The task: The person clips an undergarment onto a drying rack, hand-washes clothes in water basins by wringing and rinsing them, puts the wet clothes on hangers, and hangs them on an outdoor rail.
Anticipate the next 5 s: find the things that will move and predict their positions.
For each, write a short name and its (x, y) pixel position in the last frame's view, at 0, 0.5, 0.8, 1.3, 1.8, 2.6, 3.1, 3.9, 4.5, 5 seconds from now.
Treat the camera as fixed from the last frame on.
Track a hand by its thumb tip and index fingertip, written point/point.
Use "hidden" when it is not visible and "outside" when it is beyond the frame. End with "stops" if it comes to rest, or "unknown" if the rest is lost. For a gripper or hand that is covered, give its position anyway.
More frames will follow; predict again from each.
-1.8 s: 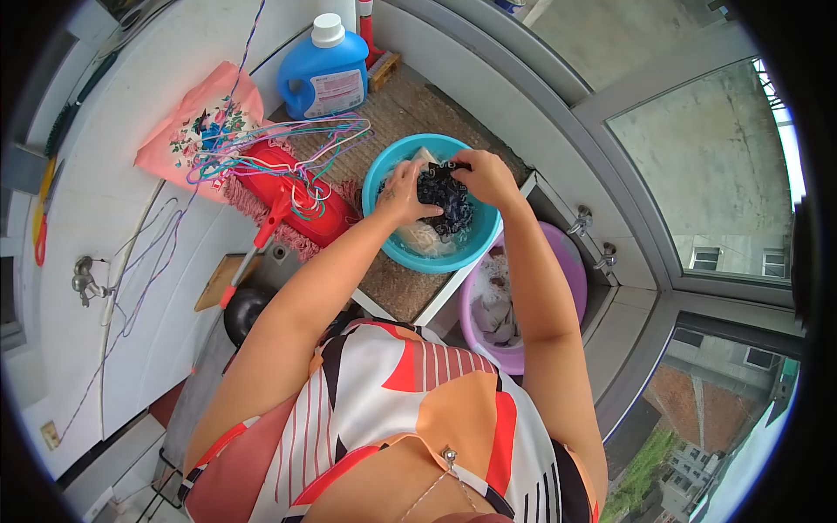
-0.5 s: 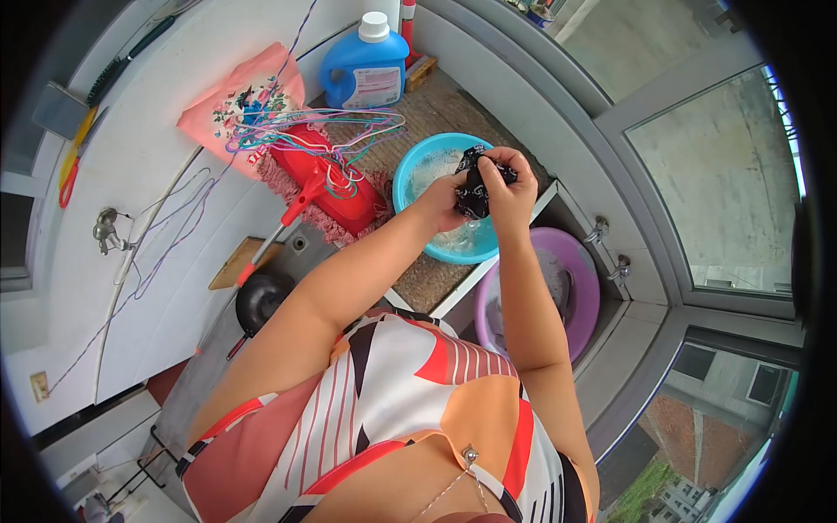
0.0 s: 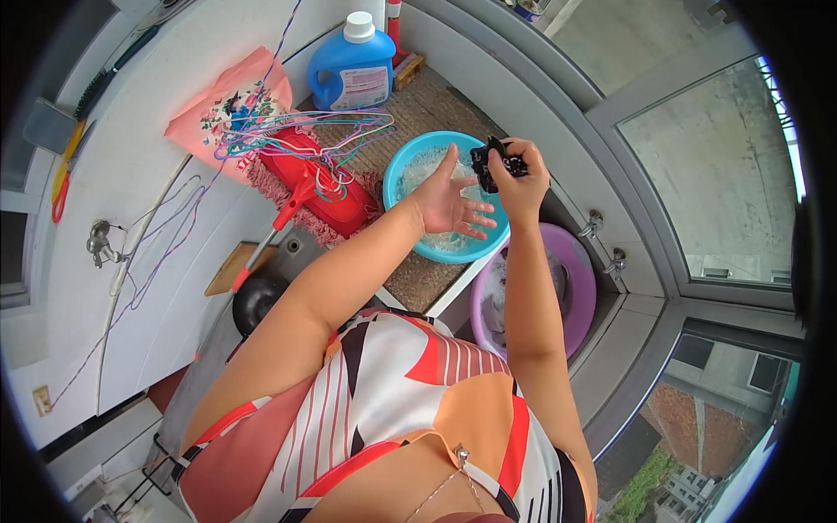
black patterned underwear: (493, 163) (503, 167) (508, 174) (503, 176) (464, 179) (412, 185) (291, 225) (312, 200) (398, 234) (429, 271)
pale pink wire hanger: (314, 141) (314, 141) (314, 141) (314, 141) (314, 141) (314, 141) (308, 145) (428, 58) (520, 170) (501, 215)
left hand: (451, 143)/(490, 182) (518, 167)/(502, 158) (488, 155)/(474, 145) (526, 185)/(518, 177) (508, 260)/(505, 257) (462, 219)/(471, 211) (301, 225)/(291, 215) (285, 142)/(303, 142) (416, 158)/(423, 150) (479, 227)/(474, 241)
right hand: (495, 153)/(508, 154) (527, 161)/(525, 160) (511, 168)/(522, 173) (526, 160)/(523, 167) (457, 194)/(470, 208) (390, 169)/(400, 166) (331, 143)/(324, 148) (434, 82)/(426, 81) (578, 202)/(557, 210) (570, 199)/(540, 212)

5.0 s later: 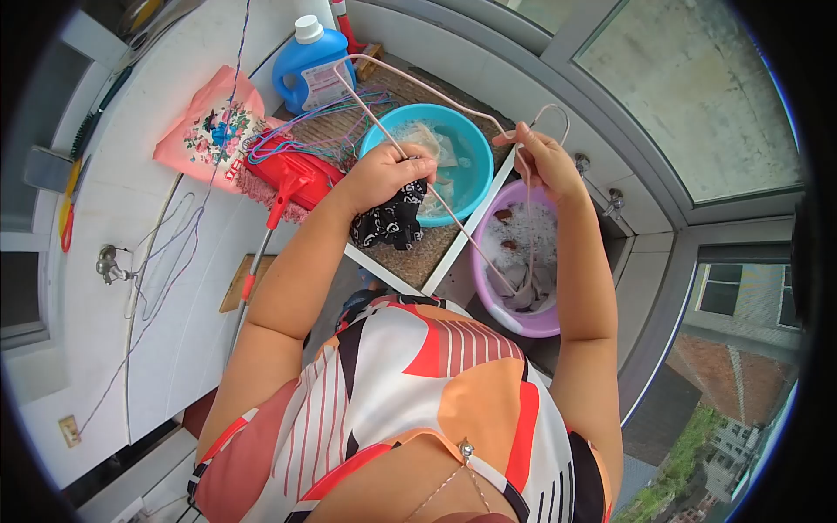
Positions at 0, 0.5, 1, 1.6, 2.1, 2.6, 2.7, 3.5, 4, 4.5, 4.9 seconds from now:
black patterned underwear: (391, 217) (417, 207) (407, 184) (334, 268) (194, 312) (160, 297) (160, 293) (161, 316) (138, 415) (171, 337) (196, 306)
pale pink wire hanger: (460, 157) (536, 161) (479, 123) (352, 175) (119, 247) (154, 169) (205, 148) (276, 191) (183, 308) (155, 185) (138, 127)
left hand: (430, 165)/(430, 181) (439, 137)/(443, 136) (373, 124)/(408, 132) (280, 227)/(328, 200) (229, 298)/(212, 276) (127, 313)/(133, 309) (119, 315)/(125, 312) (79, 346)/(71, 347) (52, 365)/(45, 367) (143, 331)/(130, 345) (189, 329)/(168, 322)
right hand: (520, 121)/(497, 145) (589, 93)/(580, 94) (461, 191)/(464, 155) (341, 223)/(355, 210) (115, 319)/(113, 306) (149, 218)/(155, 204) (174, 199)/(179, 188) (273, 232)/(250, 213) (148, 358)/(152, 328) (173, 274)/(162, 272) (148, 204)/(140, 185)

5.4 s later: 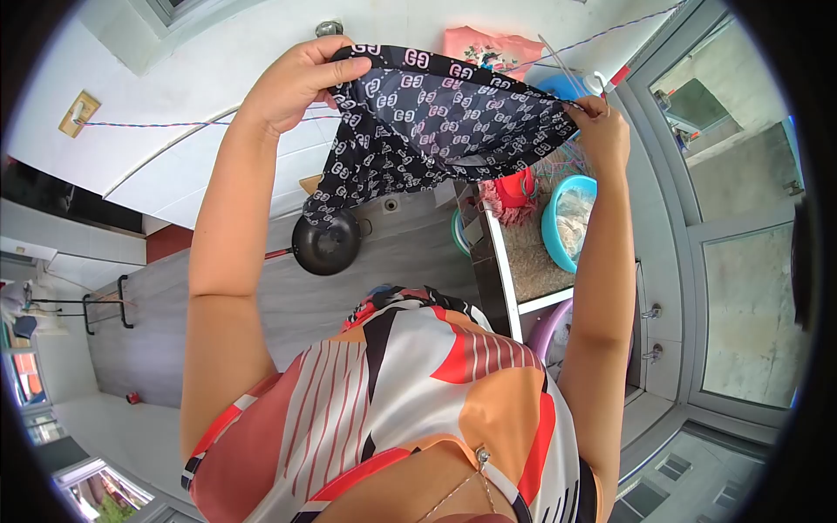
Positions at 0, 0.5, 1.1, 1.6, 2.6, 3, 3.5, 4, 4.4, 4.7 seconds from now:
black patterned underwear: (438, 120) (436, 108) (368, 123) (408, 146) (405, 100) (417, 102) (405, 106) (387, 105) (388, 115) (410, 125)
pale pink wire hanger: (573, 84) (559, 109) (475, 113) (475, 135) (428, 36) (435, 19) (404, 57) (409, 48) (428, 38) (401, 52)
left hand: (366, 64)/(368, 69) (368, 19)/(386, 25) (342, 5)/(387, 11) (304, 95)/(309, 86) (420, 167)/(426, 142) (418, 203)/(428, 191) (280, 88)/(276, 59) (295, 86)/(290, 71) (270, 105)/(271, 104) (326, 102)/(303, 74)
right hand: (568, 107)/(577, 105) (553, 115)/(563, 107) (585, 138)/(546, 168) (492, 134)/(504, 141) (426, 9)/(435, 19) outside/(437, 6) (397, 47)/(408, 49) (381, 46)/(390, 49) (409, 33)/(414, 37) (395, 44)/(401, 49)

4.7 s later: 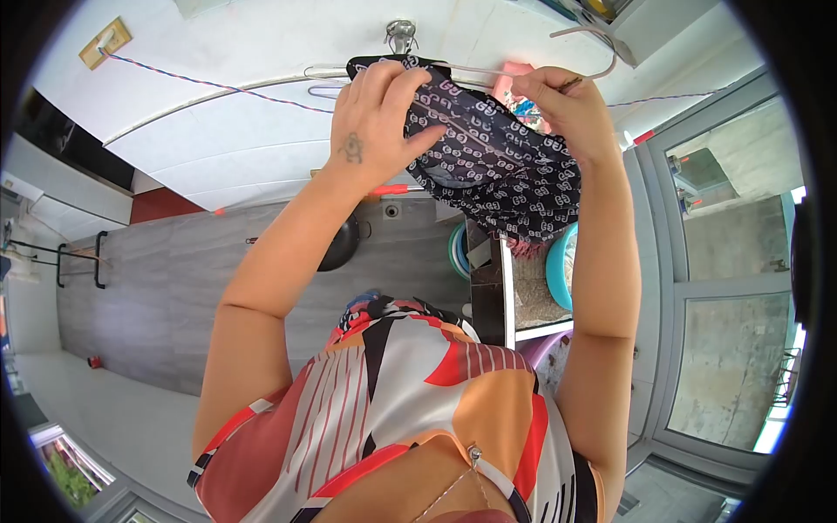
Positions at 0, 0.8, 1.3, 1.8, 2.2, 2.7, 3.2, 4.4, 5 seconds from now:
black patterned underwear: (484, 154) (443, 144) (405, 150) (393, 133) (390, 118) (403, 119) stops
beige bra: (572, 265) (572, 265) (572, 265) (572, 265) (572, 265) (582, 261) (599, 267) (595, 254) (586, 259)
pale pink wire hanger: (484, 78) (468, 79) (409, 92) (392, 94) (390, 84) (402, 81) stops
left hand: (429, 112)/(425, 78) (413, 72)/(404, 65) (352, 92)/(350, 84) (354, 94)/(351, 90) (360, 93)/(353, 76) (441, 170)/(443, 156) (566, 240)/(569, 230) (590, 237)/(589, 254) (580, 247)/(572, 242)
right hand: (518, 83)/(515, 87) (528, 114)/(527, 96) (491, 160)/(494, 153) (459, 172)/(472, 156) (542, 257)/(541, 255) (580, 267)/(598, 265) (608, 262)/(607, 264) (601, 253)/(604, 257) (594, 260)/(605, 264)

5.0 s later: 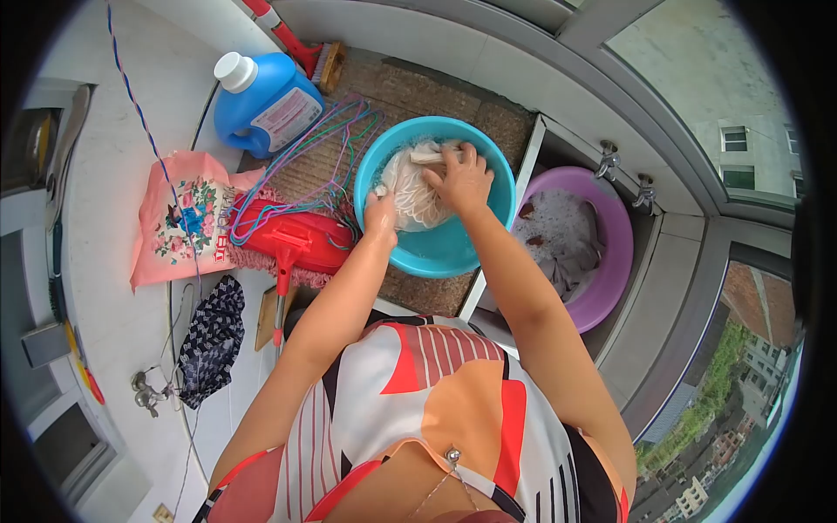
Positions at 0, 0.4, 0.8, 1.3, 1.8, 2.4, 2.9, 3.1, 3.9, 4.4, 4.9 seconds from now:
beige bra: (418, 187) (424, 184) (424, 182) (455, 179) (469, 165) (441, 182) (415, 160) (443, 180) (432, 183) (451, 159) (443, 165)
left hand: (396, 187)/(389, 184) (402, 174)/(406, 175) (396, 147)/(426, 144) (422, 159)/(426, 159) (413, 185)/(404, 174) (316, 183)/(304, 164) (294, 167)/(289, 150) (355, 175)/(342, 169) (405, 174)/(400, 166) (389, 135)/(395, 120) (437, 164)/(422, 133)
right hand: (426, 176)/(445, 148) (433, 177)/(446, 164) (424, 164)/(433, 161) (487, 166)/(464, 153) (534, 154)/(523, 149) (569, 177)/(558, 138) (511, 205)/(504, 189) (521, 165)/(514, 157) (460, 179)/(462, 160) (512, 167)/(502, 139) (465, 145)/(477, 118)

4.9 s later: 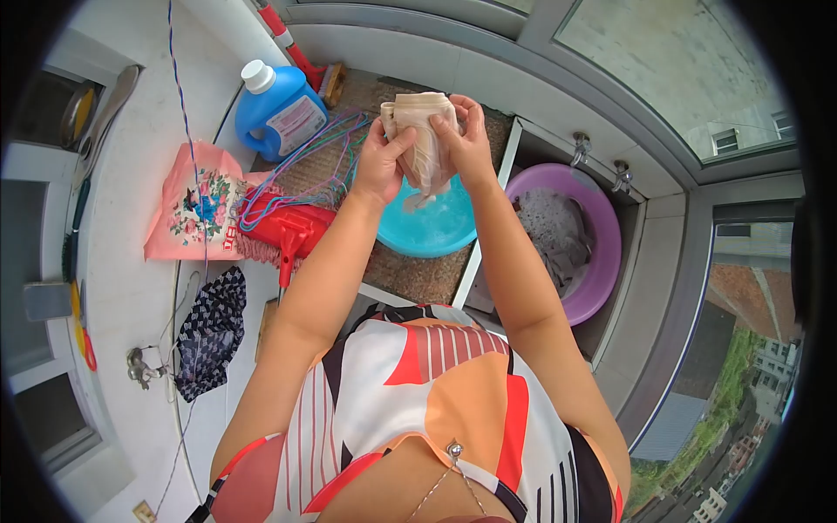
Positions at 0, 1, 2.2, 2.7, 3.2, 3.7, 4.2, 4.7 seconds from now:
beige bra: (422, 141) (419, 148) (426, 154) (454, 206) (412, 180) (309, 211) (215, 249) (206, 265)
purple-pink wire hanger: (314, 160) (314, 160) (314, 160) (314, 160) (314, 160) (314, 160) (311, 162) (243, 145)
left hand: (414, 131)/(403, 114) (415, 143)/(441, 150) (401, 126)/(407, 127) (473, 201)/(473, 194) (470, 242)/(470, 239) (410, 236)/(407, 234) (193, 244)/(181, 250) (176, 267)/(172, 268)
right hand: (437, 119)/(447, 102) (402, 152)/(411, 120) (418, 162)/(448, 118) (420, 143)/(416, 150) (401, 200)/(418, 197) (332, 198)/(351, 203) (334, 173)/(331, 175) (282, 146)/(275, 142)

